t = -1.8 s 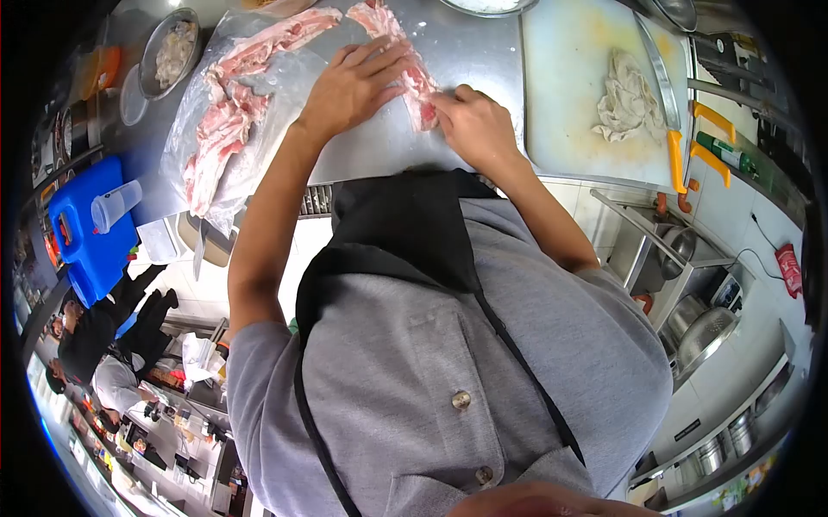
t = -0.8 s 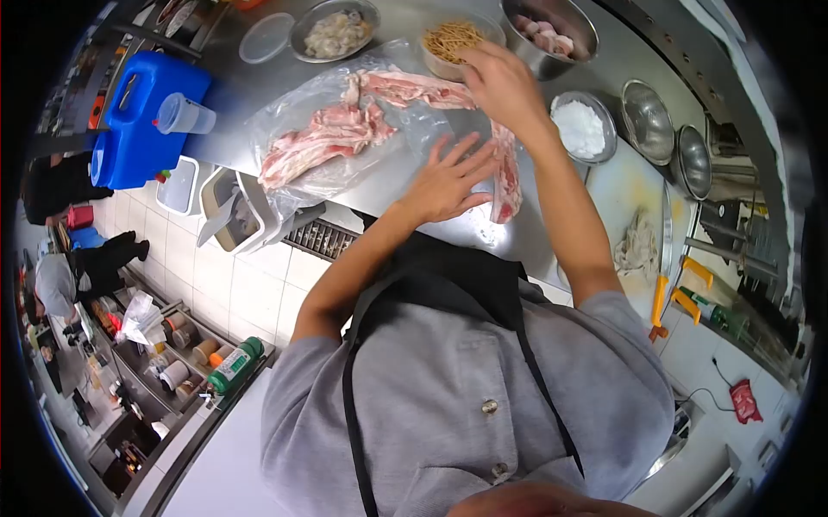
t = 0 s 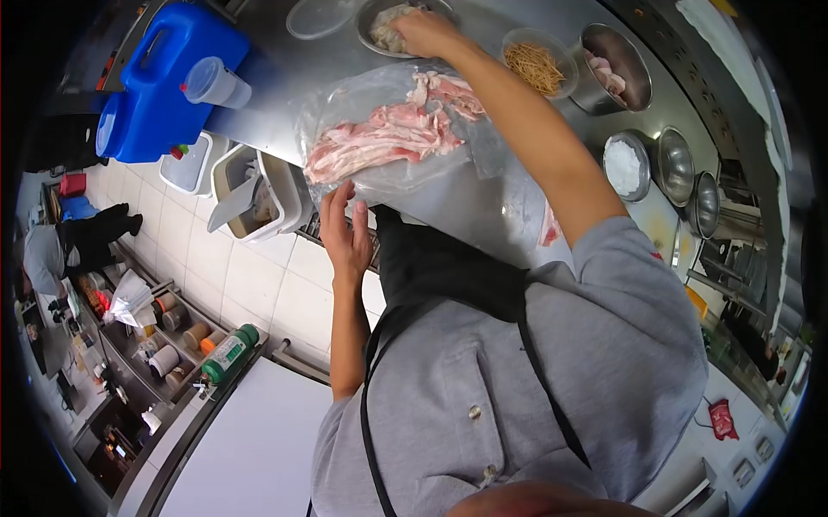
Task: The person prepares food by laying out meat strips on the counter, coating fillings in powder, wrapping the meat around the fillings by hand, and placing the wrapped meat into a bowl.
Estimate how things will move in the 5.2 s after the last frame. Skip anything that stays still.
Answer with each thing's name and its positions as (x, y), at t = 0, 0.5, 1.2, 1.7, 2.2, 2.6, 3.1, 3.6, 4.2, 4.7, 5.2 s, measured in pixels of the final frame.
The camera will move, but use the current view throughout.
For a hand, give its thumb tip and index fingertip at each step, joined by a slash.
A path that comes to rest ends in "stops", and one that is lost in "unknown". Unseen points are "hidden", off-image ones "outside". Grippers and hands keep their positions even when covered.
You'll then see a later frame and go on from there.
raw pork belly strip: (550, 226) (550, 226) (550, 226) (550, 226) (550, 226) (550, 226) (550, 226) (566, 202) (565, 188) stops
peeled shrimp: hidden (561, 73) (612, 162) (617, 159) (614, 152) (611, 155) (595, 198) (558, 238) (558, 225) hidden hidden
left hand: (362, 201)/(351, 182) (372, 214)/(368, 195) (458, 201)/(449, 177) (476, 200)/(466, 176) (475, 205)/(464, 181) (481, 206)/(471, 182) (514, 220)/(514, 203) (549, 235)/(560, 230) (555, 228)/(560, 218) (555, 221)/(556, 216) (556, 227)/(567, 217)
right hand: (406, 39)/(391, 30) (566, 78)/(573, 75) (614, 168)/(612, 160) (616, 167)/(617, 159) (614, 161)/(616, 150) (613, 166)/(611, 155) (600, 202)/(604, 192) (557, 257)/(559, 250) (565, 227)/(569, 224) (568, 234)/(569, 226) (560, 222)/(560, 211)

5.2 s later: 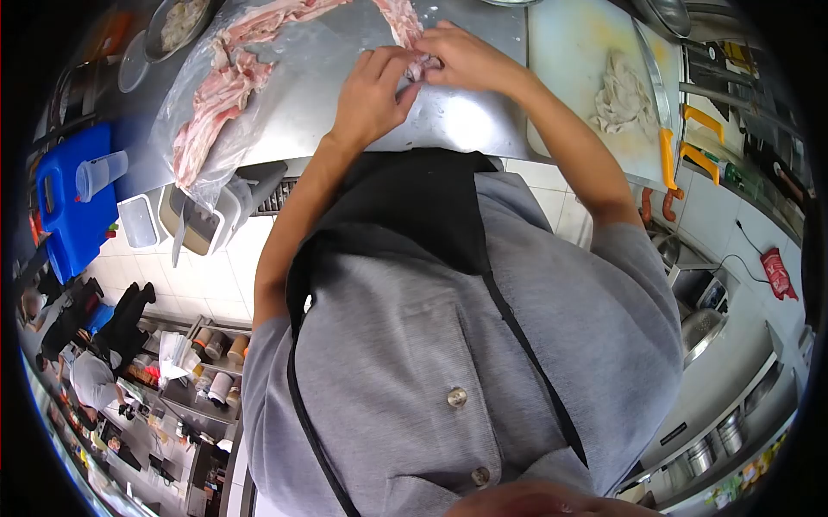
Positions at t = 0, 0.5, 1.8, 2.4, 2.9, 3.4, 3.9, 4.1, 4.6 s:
raw pork belly strip: (406, 31) (404, 24) (398, 10) (408, 28) (402, 14) (405, 7) outside outside outside
left hand: (414, 78)/(415, 57) (414, 63)/(409, 46) (396, 25)/(395, 3) (397, 31)/(397, 6) (383, 15)/outside (389, 16)/outside (388, 16)/outside (381, 7)/outside outside
right hand: (431, 69)/(422, 56) (430, 72)/(419, 55) (410, 15)/(399, 0) (414, 40)/(405, 21) (416, 7)/outside outside outside outside outside

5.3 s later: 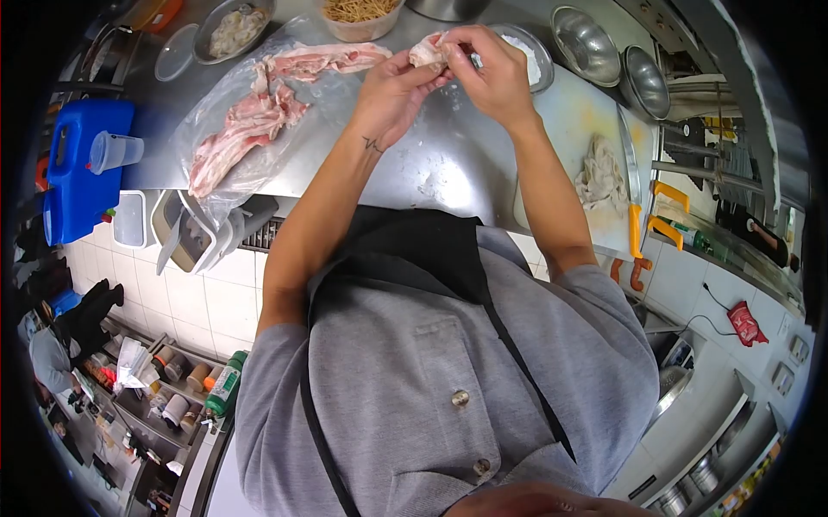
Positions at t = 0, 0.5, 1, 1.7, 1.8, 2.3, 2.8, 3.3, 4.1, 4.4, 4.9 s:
raw pork belly strip: hidden hidden hidden (218, 141) (206, 155) (210, 134) (223, 77) (295, 68) (387, 108) (366, 86) (380, 51)
left hand: (435, 64)/(442, 48) (444, 59)/(446, 37) (382, 62)/(355, 28) (202, 207)/(198, 198) (200, 204)/(193, 197) (204, 178)/(192, 176) (238, 83)/(213, 64) (244, 68)/(258, 47) (360, 104)/(356, 84) (365, 76)/(369, 73) (374, 76)/(378, 70)
right hand: (449, 51)/(448, 41) (453, 56)/(451, 40) (521, 74)/(528, 56) (248, 122)/(239, 120) (231, 134)/(221, 132) (228, 99)/(223, 101) (220, 64)/(209, 66) (357, 76)/(335, 63) (397, 92)/(390, 85) (382, 71)/(372, 60) (387, 30)/(378, 28)

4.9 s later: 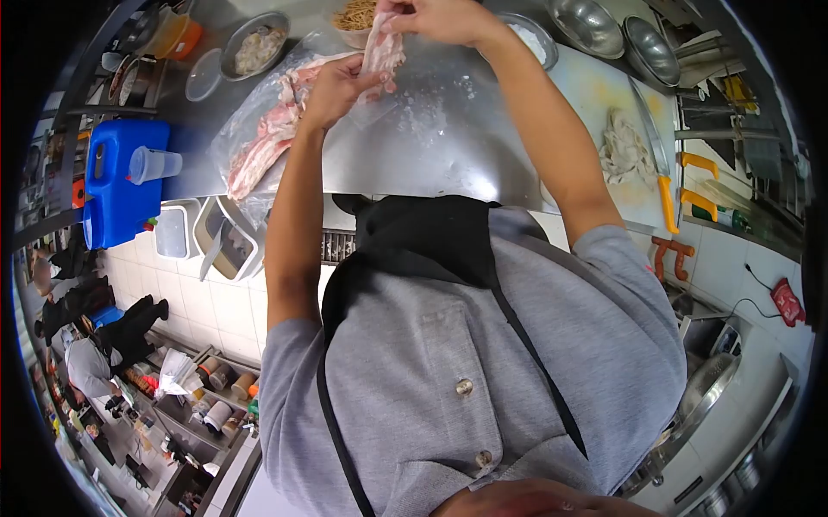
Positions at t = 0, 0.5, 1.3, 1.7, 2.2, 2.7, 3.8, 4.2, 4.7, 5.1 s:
raw pork belly strip: (383, 47) (435, 22) (438, 108) (436, 113) (437, 110) (437, 108) (425, 117) stops
thin raw pork belly strip: (314, 67) (314, 67) (314, 67) (314, 67) (314, 67) (314, 67) (314, 67) (364, 57) (320, 72) (325, 72)
ragged raw pork piece: hidden hidden hidden hidden hidden hidden hidden (289, 86) (275, 69) (240, 136)
left hand: (384, 71)/(388, 66) (415, 52)/(417, 48) (412, 110)/(423, 91) (432, 97)/(439, 78) (412, 76)/(411, 74) (408, 71)/(408, 67) (321, 65)/(324, 60) (351, 65)/(356, 56) (265, 86)/(261, 75) (317, 76)/(317, 51)
right hand: (384, 27)/(377, 27) outside (464, 155)/(453, 149) (465, 166)/(453, 155) (466, 165)/(455, 155) (466, 166)/(456, 156) (456, 137)/(448, 127) (395, 97)/(388, 91) (353, 71)/(345, 67) (334, 66)/(337, 71)

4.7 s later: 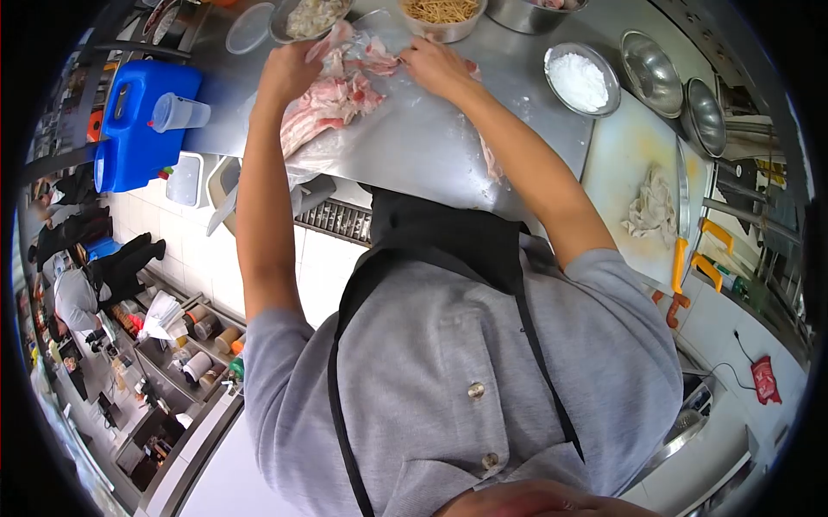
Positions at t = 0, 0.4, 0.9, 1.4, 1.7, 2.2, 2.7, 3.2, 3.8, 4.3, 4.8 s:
raw pork belly strip: (489, 155) (489, 155) (489, 155) (489, 155) (511, 132) (511, 135) (504, 132) (500, 134) (497, 146) stops
thin raw pork belly strip: (383, 58) (390, 65) (497, 89) (491, 118) (491, 118) (494, 129) (491, 129) stops
ragged raw pork piece: (331, 40) (278, 101) stops
left hand: (319, 58)/(316, 45) (379, 63)/(384, 35) (462, 93)/(467, 90) (455, 76)/(473, 70) (452, 76)/(476, 64) (471, 116)/(487, 94) (470, 117)/(487, 95) (471, 115)/(487, 95) (486, 118)/(496, 114) (491, 113)/(496, 110) (472, 137)/(490, 118)
right hand: (414, 63)/(407, 56) (399, 56)/(400, 61) (531, 84)/(521, 81) (505, 157)/(501, 148) (503, 172)/(501, 165) (511, 172)/(511, 162) (505, 164)/(511, 158) (503, 178)/(505, 172) (497, 141)/(506, 136) (501, 146)/(505, 138) (510, 182)/(504, 163)

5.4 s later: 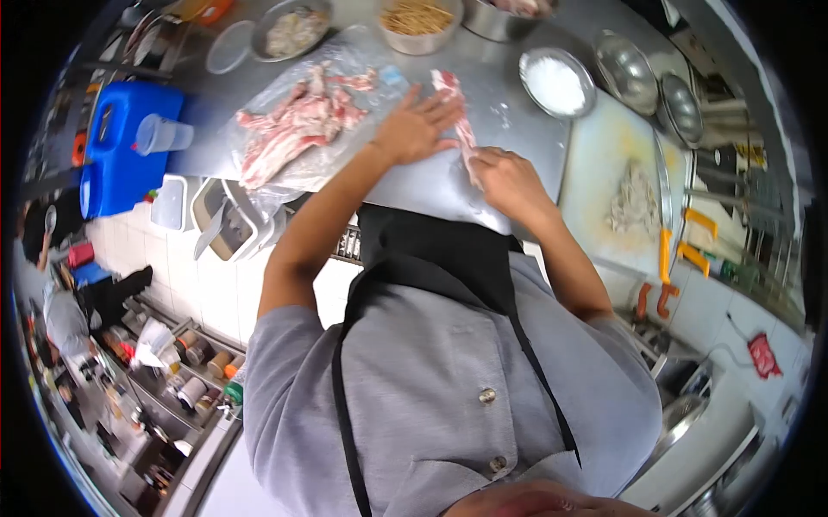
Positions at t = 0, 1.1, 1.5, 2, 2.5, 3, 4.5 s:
peeled shrimp: hidden hidden (510, 21) (553, 83) (551, 92) (558, 83) (486, 175)
left hand: (455, 145)/(461, 109) (301, 171)/(277, 150) (315, 188)/(295, 168) (361, 155)/(344, 132) (371, 157)/(357, 134) (376, 152)/(363, 132) (478, 178)/(483, 164)
right hand: (483, 175)/(477, 163) (296, 20)/(295, 11) (511, 31)/(512, 16) (560, 97)/(560, 85) (551, 105)/(550, 84) (566, 88)/(562, 78) (498, 187)/(496, 180)

